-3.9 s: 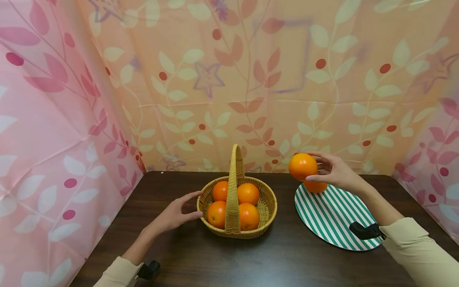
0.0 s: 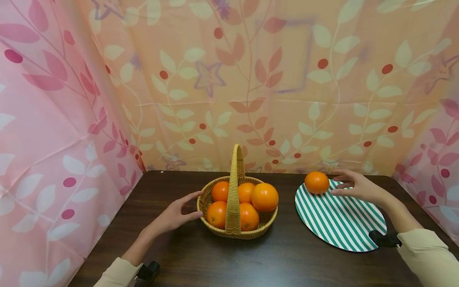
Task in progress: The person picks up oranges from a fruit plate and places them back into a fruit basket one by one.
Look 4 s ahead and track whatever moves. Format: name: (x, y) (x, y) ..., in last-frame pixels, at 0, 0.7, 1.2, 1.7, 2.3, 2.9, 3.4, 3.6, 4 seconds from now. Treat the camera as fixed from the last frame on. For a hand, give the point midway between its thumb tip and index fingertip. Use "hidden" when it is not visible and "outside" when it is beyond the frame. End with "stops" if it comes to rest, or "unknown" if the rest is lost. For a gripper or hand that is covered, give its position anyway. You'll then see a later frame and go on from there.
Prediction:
orange: (317, 183) (316, 182) (316, 180) (313, 179) (301, 173) (277, 166) (258, 170) (255, 171) (251, 173)
right hand: (333, 182) (321, 178) (318, 178) (315, 177) (302, 173) (279, 165) (261, 168) (258, 169) (254, 171)

